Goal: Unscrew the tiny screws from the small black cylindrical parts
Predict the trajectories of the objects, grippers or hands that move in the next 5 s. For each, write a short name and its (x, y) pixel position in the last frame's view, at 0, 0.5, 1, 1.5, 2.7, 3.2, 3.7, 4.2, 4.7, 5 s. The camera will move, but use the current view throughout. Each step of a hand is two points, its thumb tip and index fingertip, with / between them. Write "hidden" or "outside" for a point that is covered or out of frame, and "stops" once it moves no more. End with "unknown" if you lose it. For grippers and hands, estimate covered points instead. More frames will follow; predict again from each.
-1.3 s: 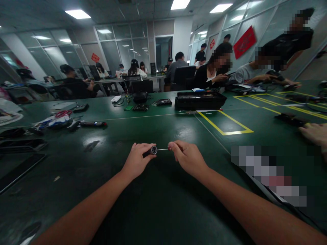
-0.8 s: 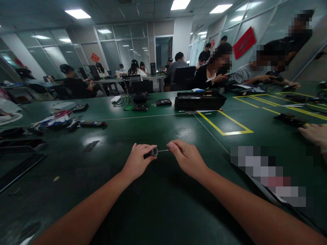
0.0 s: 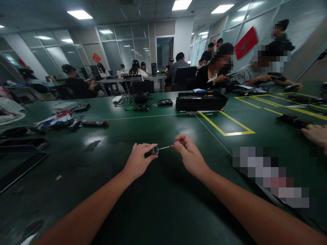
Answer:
right hand: (175, 142)/(174, 140) (180, 135)/(179, 140) (177, 138)/(174, 141) (176, 137)/(174, 141) (173, 141)/(169, 147) (180, 135)/(179, 141) (176, 138)/(174, 143) (175, 138)/(173, 143) (173, 138)/(179, 157) (170, 142)/(174, 152)

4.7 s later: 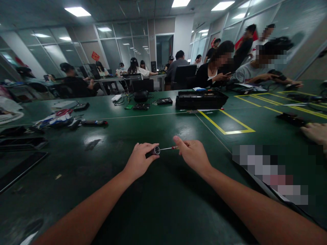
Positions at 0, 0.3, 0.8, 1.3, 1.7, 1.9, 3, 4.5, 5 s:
right hand: (174, 137)/(179, 155) (170, 141)/(175, 151) (177, 139)/(172, 139) (177, 139)/(174, 139) (182, 134)/(180, 138) (179, 135)/(177, 138) (179, 136)/(174, 138) (176, 139)/(174, 144) (177, 139)/(174, 145)

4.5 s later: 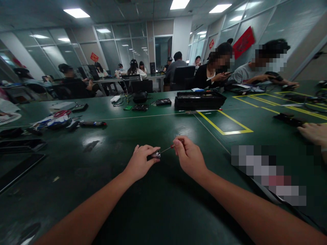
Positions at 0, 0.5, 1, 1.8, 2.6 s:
small red-handled screwdriver: (172, 146) (172, 146) (170, 148) (179, 142) (175, 142)
left hand: (157, 159)/(161, 148) (157, 159)/(161, 148) (157, 159)/(161, 148) (156, 156)/(159, 148) (163, 159)/(161, 156)
right hand: (175, 140)/(173, 145) (176, 140)/(173, 146) (174, 143)/(170, 147) (171, 143)/(172, 143) (172, 143)/(168, 138)

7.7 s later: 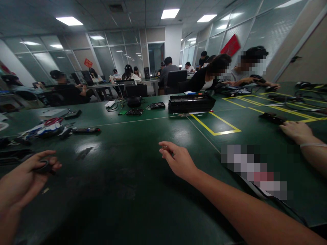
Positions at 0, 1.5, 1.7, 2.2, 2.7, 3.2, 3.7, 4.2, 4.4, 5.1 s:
small red-handled screwdriver: (167, 149) (160, 151) (159, 152) (159, 151) (160, 153) stops
black cylinder with silver rim: (42, 166) (144, 155) stops
left hand: (59, 160)/(60, 153) (146, 158)/(149, 150) (146, 159)/(150, 149) (146, 158)/(149, 147) (146, 159)/(150, 148) stops
right hand: (161, 151)/(157, 144) (162, 152)/(159, 147) (162, 153)/(159, 148) (162, 153)/(159, 148) (160, 150)/(170, 164) (161, 153)/(159, 152) (160, 153)/(156, 148) (162, 152)/(159, 149) (163, 152)/(161, 152) (162, 149)/(160, 154)

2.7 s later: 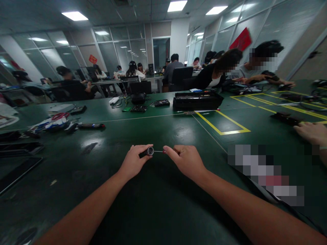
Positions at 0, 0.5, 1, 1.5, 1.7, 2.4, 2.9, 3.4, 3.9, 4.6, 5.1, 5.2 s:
small red-handled screwdriver: (165, 151) (165, 149) (165, 152) (166, 153) (166, 151) (166, 151) (166, 151) (168, 145) (171, 144) (174, 142) (170, 146) (171, 146)
right hand: (164, 148)/(175, 162) (166, 150)/(163, 149) (165, 151)/(160, 146) (167, 149)/(163, 147) (168, 150)/(166, 149) (167, 147)/(165, 152) (168, 147)/(164, 148) (173, 140)/(171, 143) (175, 137)/(174, 141) (178, 137)/(177, 140) (174, 140)/(172, 144) (174, 140)/(172, 144)

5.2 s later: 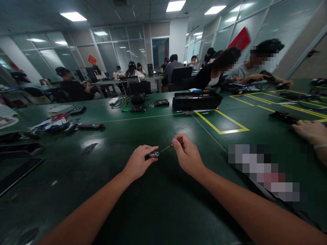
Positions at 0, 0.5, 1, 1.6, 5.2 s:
right hand: (173, 140)/(172, 143) (173, 140)/(171, 143) (175, 138)/(174, 140) (179, 136)/(176, 138) (171, 141)/(169, 143)

